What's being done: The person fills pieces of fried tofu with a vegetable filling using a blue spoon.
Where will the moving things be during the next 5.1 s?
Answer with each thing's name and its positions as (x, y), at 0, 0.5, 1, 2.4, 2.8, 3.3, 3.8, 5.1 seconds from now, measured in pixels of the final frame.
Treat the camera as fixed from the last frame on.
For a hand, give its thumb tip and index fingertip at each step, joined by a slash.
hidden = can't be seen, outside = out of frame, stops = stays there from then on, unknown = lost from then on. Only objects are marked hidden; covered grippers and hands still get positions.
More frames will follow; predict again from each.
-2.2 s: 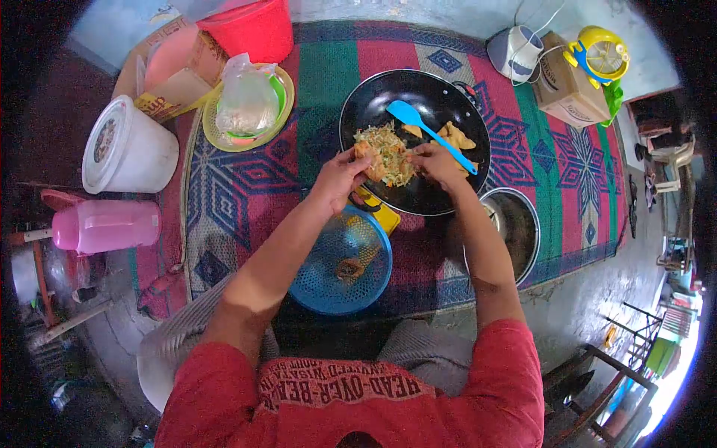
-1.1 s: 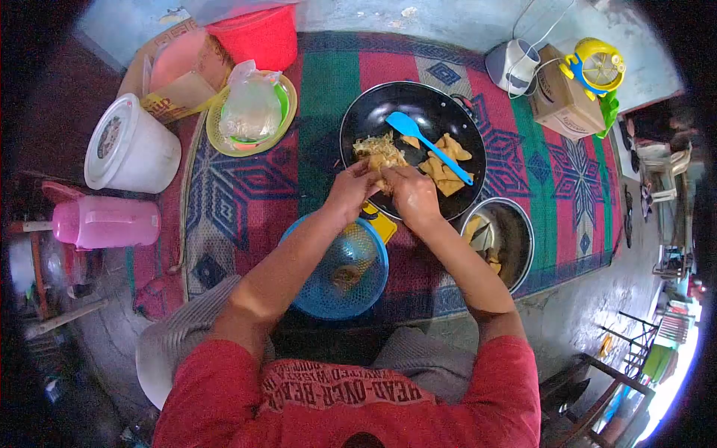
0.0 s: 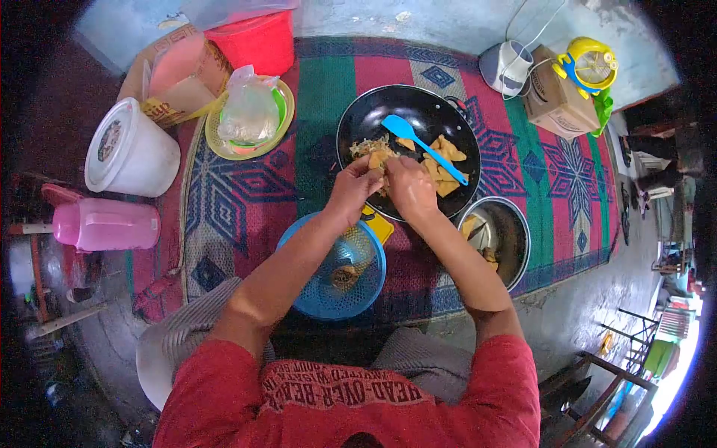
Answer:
fried tofu piece: (379, 164) (389, 169) (386, 172) (369, 177) (347, 250) (354, 258) stops
fried tofu piece: hidden hidden hidden hidden (420, 189) (417, 181) (413, 173) (352, 160)
left hand: (379, 171)/(380, 158) (385, 171)/(388, 158) (385, 177)/(386, 162) (365, 177)/(362, 168) (325, 243)/(323, 246) (334, 287)/(330, 281) (382, 208)/(383, 210) (347, 163)/(346, 149)
right hand: (394, 176)/(393, 173) (392, 167)/(395, 155) (387, 171)/(390, 163) (372, 193)/(372, 168) (361, 259)/(349, 247) (402, 197)/(400, 188) (421, 182)/(425, 171) (379, 164)/(385, 147)

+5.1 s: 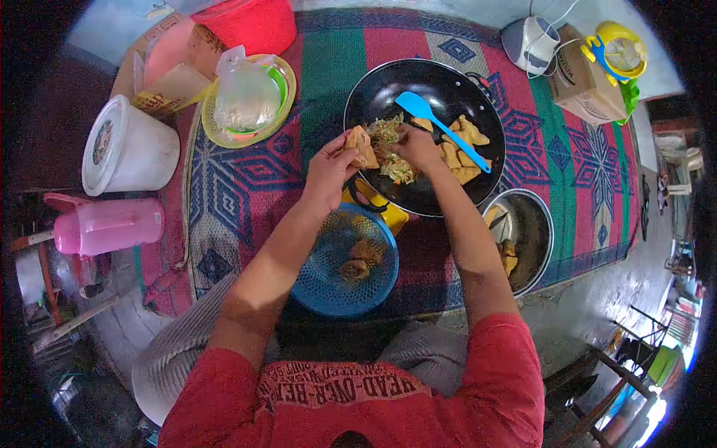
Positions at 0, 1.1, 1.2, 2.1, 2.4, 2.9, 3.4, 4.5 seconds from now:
fried tofu piece: (361, 148) (384, 136) (385, 136) (387, 135) (393, 135) (398, 137) (392, 133) (393, 140)
left hand: (355, 151)/(354, 133) (383, 144)/(380, 129) (382, 145)/(379, 131) (378, 142)/(377, 128) (389, 143)/(386, 125) (390, 143)/(389, 126) (382, 134)/(379, 117) (390, 151)/(389, 132)
right hand: (393, 147)/(399, 128) (399, 146)/(399, 140) (397, 147)/(400, 138) (400, 139)/(398, 125) (396, 145)/(405, 146) (402, 136)/(402, 139) (395, 153)/(402, 130) (396, 144)/(396, 135)

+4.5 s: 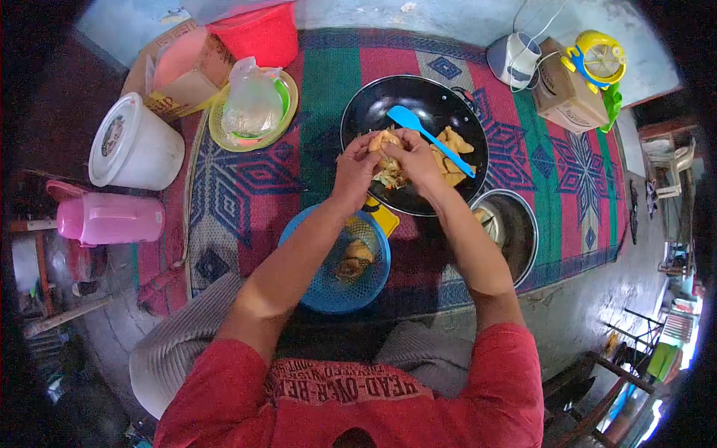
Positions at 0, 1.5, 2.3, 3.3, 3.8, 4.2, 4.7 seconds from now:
fried tofu piece: (384, 142) (338, 227) (346, 233) stops
fried tofu piece: hidden (426, 163) (435, 157) (389, 145) (353, 135) (353, 140) (356, 143)
left hand: (381, 152)/(380, 136) (319, 154)/(312, 145) (357, 167)/(355, 157) (386, 150)/(381, 135) (347, 137)/(344, 127) (347, 144)/(344, 132) (350, 148)/(347, 135)
right hand: (386, 145)/(387, 138) (354, 239)/(342, 218) (426, 162)/(424, 155) (395, 154)/(390, 144) (379, 147)/(377, 133) (373, 150)/(371, 139) (376, 152)/(378, 142)

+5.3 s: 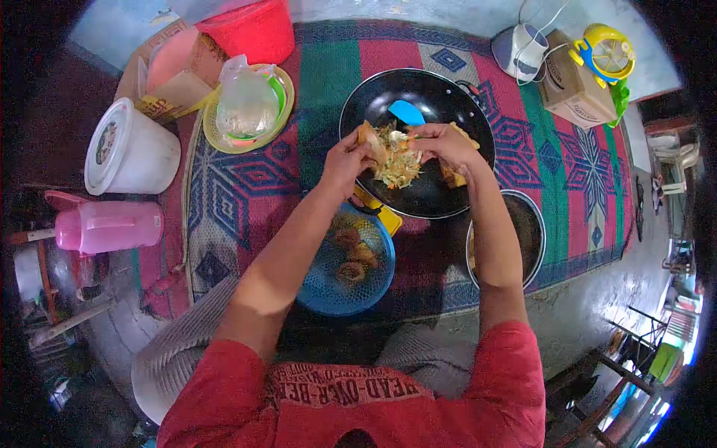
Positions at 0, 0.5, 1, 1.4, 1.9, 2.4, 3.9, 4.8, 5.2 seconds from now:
fried tofu piece: (371, 141) (382, 139) (379, 137) (376, 133) (377, 131) (386, 137) (378, 142) (380, 146) (387, 148)
left hand: (370, 144)/(366, 129) (382, 151)/(377, 135) (380, 144)/(376, 130) (374, 139)/(369, 124) (379, 140)/(373, 124) (385, 144)/(381, 126) (382, 147)/(373, 132) (382, 149)/(375, 135) (383, 149)/(380, 134)
right hand: (410, 144)/(408, 142) (394, 149)/(398, 141) (401, 146)/(393, 134) (401, 145)/(402, 134) (392, 149)/(390, 141) (391, 148)/(403, 141) (396, 146)/(396, 137) (395, 150)/(396, 143) (396, 141)/(393, 140)

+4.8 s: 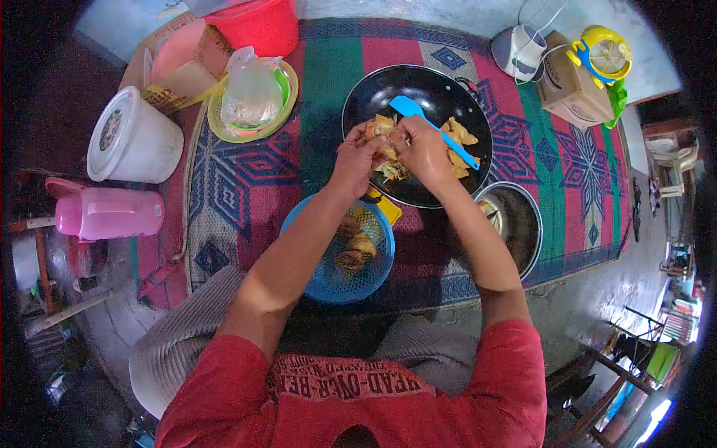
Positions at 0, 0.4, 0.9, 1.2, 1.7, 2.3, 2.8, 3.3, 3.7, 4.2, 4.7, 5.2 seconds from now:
fried tofu piece: (382, 133) (388, 135) (386, 135) (386, 137) (388, 134) (381, 139) (327, 228) (332, 223) stops
fried tofu piece: hidden hidden hidden hidden hidden hidden (451, 174) (446, 171) (443, 169) (411, 142) (402, 135) (383, 131)
left hand: (383, 138)/(377, 125) (385, 137)/(382, 123) (382, 139)/(381, 122) (385, 142)/(385, 124) (383, 137)/(381, 123) (378, 141)/(374, 126) (309, 155)/(309, 145) (310, 169)/(310, 160) (366, 171)/(364, 160) (397, 149)/(394, 143) (394, 144)/(388, 128) (371, 135)/(366, 117)
right hand: (396, 139)/(397, 132) (397, 130)/(394, 129) (394, 132)/(393, 126) (390, 131)/(391, 127) (386, 142)/(388, 122) (376, 155)/(382, 126) (341, 237)/(325, 225) (406, 171)/(409, 168) (441, 165)/(446, 159) (408, 155)/(419, 145) (402, 146)/(400, 134) (404, 141)/(409, 138)

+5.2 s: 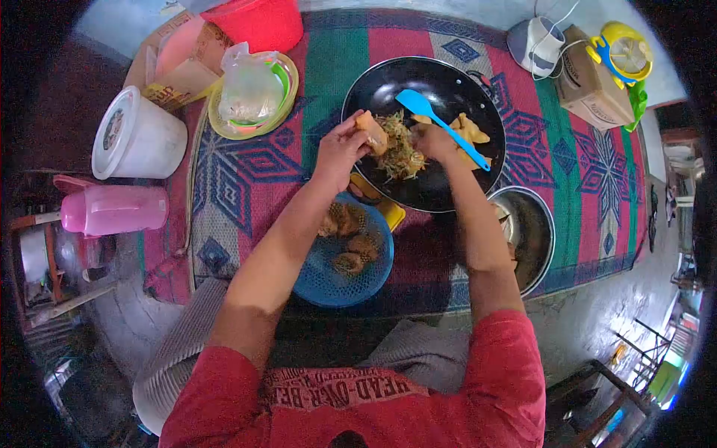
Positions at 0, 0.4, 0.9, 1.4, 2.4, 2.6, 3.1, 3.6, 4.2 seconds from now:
left hand: (368, 134)/(364, 113) (363, 135)/(359, 117) (361, 137)/(357, 119) (380, 137)/(377, 121) (381, 136)/(379, 121) (381, 137)/(380, 122) (377, 136)/(378, 118) (377, 135)/(377, 119) (384, 141)/(382, 121)
right hand: (410, 139)/(416, 135) (398, 148)/(402, 137) (401, 147)/(407, 137) (397, 131)/(397, 123) (400, 142)/(397, 114) (399, 141)/(394, 130) (400, 134)/(398, 116) (399, 143)/(393, 130) (393, 138)/(394, 131)

